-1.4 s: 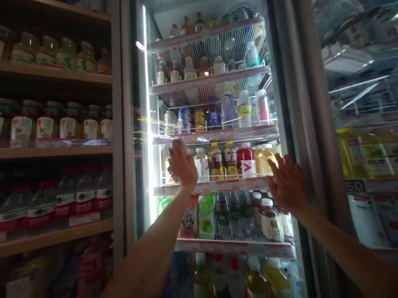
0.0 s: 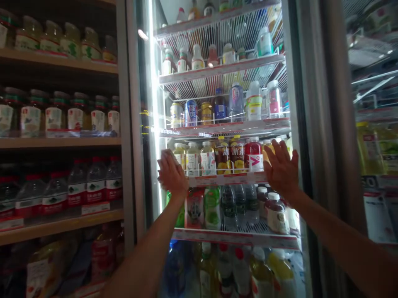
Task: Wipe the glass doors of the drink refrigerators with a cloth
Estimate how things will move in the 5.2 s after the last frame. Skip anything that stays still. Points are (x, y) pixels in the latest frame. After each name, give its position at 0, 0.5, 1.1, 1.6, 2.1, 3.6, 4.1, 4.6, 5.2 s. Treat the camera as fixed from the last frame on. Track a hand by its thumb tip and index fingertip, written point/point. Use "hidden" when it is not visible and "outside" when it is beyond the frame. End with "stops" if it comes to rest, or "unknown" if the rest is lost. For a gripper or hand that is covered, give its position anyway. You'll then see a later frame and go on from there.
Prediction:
small beige cloth: (166, 163) (166, 178) (193, 190) (184, 198) (202, 192) (236, 249) (236, 225) (277, 237) (257, 238)
left hand: (181, 165)/(171, 153) (180, 180)/(171, 167) (204, 194)/(202, 180) (197, 202)/(194, 189) (213, 199)/(214, 185) (234, 243)/(245, 232) (239, 243)/(255, 240) (283, 256)/(303, 254) (263, 262)/(282, 257)
right hand: (264, 162)/(264, 146) (264, 163)/(264, 147) (266, 162)/(265, 147) (266, 163)/(265, 147) (266, 162)/(265, 147) (260, 207)/(259, 188) (273, 223)/(269, 204) (319, 237)/(324, 216) (319, 247)/(319, 224)

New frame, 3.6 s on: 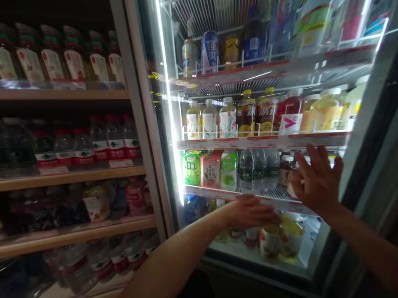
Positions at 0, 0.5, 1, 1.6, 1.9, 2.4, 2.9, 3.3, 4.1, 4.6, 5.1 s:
small beige cloth: (252, 205) (255, 186) (301, 201) (276, 199) (264, 206) (233, 186) (197, 154) (185, 159) (222, 186) (252, 141) (368, 121)
left hand: (249, 201)/(264, 193) (256, 201)/(275, 201) (304, 217)/(332, 218) (279, 218)/(303, 218) (264, 218)/(282, 219) (235, 199)/(250, 199) (207, 167)/(217, 160) (191, 169)/(201, 160) (226, 198)/(239, 197) (236, 157)/(233, 138) (230, 162)/(222, 143)
right hand: (290, 170)/(297, 149) (304, 187)/(307, 167) (367, 206)/(395, 185) (360, 215)/(379, 193) (312, 212)/(316, 192) (285, 200)/(277, 183) (280, 199)/(272, 181) (280, 195)/(270, 179) (274, 195)/(264, 179) (238, 165)/(236, 147) (347, 128)/(352, 115)

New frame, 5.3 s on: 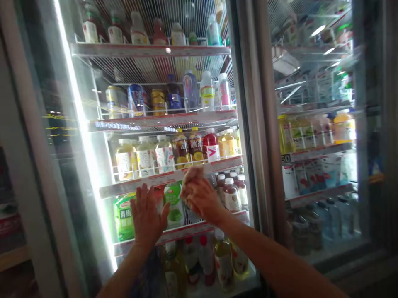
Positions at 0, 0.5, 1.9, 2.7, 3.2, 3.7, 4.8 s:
small beige cloth: (192, 180) (203, 176) (216, 223) (151, 294) outside (117, 232) (217, 200)
left hand: (167, 203)/(153, 188) (174, 196)/(159, 181) (177, 239)/(175, 224) outside/(110, 275) outside outside/(94, 277) (164, 238)/(151, 223)
right hand: (193, 197)/(191, 197) (206, 188)/(196, 178) (220, 237)/(207, 230) outside outside (124, 257)/(107, 251) (216, 219)/(207, 207)

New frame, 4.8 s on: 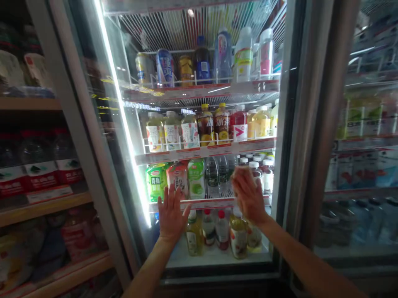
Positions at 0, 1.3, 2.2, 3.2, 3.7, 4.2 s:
small beige cloth: (243, 178) (242, 189) (231, 177) (254, 160) (259, 153) (261, 145)
left hand: (190, 203)/(179, 188) (207, 197)/(201, 181) (205, 199)/(200, 183) (203, 183)/(192, 165) (199, 186)/(191, 168) (189, 183)/(178, 167)
right hand: (240, 196)/(232, 183) (242, 205)/(236, 192) (234, 192)/(226, 179) (246, 173)/(243, 159) (246, 168)/(243, 153) (247, 162)/(247, 146)

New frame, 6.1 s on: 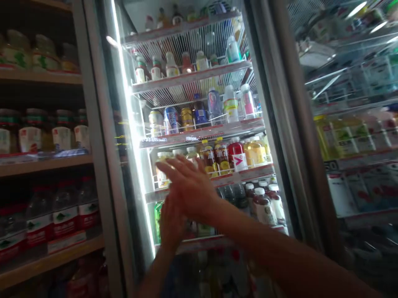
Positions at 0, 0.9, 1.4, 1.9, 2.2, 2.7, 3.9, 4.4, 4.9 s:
small beige cloth: (174, 197) (205, 204) (199, 194) (180, 178) (182, 178) (184, 178) (181, 214) (156, 210) (157, 190)
left hand: (171, 209)/(165, 195) (205, 212)/(210, 197) (204, 199)/(207, 183) (186, 185)/(184, 169) (194, 183)/(190, 168) (195, 186)/(190, 170) (189, 223)/(191, 209) (173, 214)/(166, 202) (179, 192)/(169, 179)
right hand: (178, 184)/(164, 161) (252, 185)/(252, 168) stops

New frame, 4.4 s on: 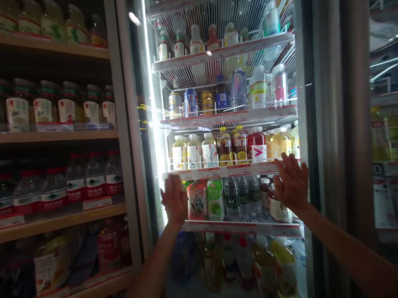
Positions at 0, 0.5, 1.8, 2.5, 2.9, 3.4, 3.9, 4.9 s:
small beige cloth: (172, 186) (175, 168) (282, 152) (253, 138) (217, 139) (192, 143) (213, 144) (165, 155)
left hand: (187, 193)/(182, 180) (195, 173)/(186, 159) (300, 169)/(314, 156) (259, 146)/(269, 128) (225, 143)/(229, 125) (196, 147)/(195, 131) (217, 149)/(219, 133) (184, 158)/(175, 144)
right hand: (274, 176)/(275, 158) (275, 176)/(277, 158) (343, 189)/(355, 167) (289, 152)/(297, 131) (265, 150)/(270, 130) (263, 151)/(266, 131) stops

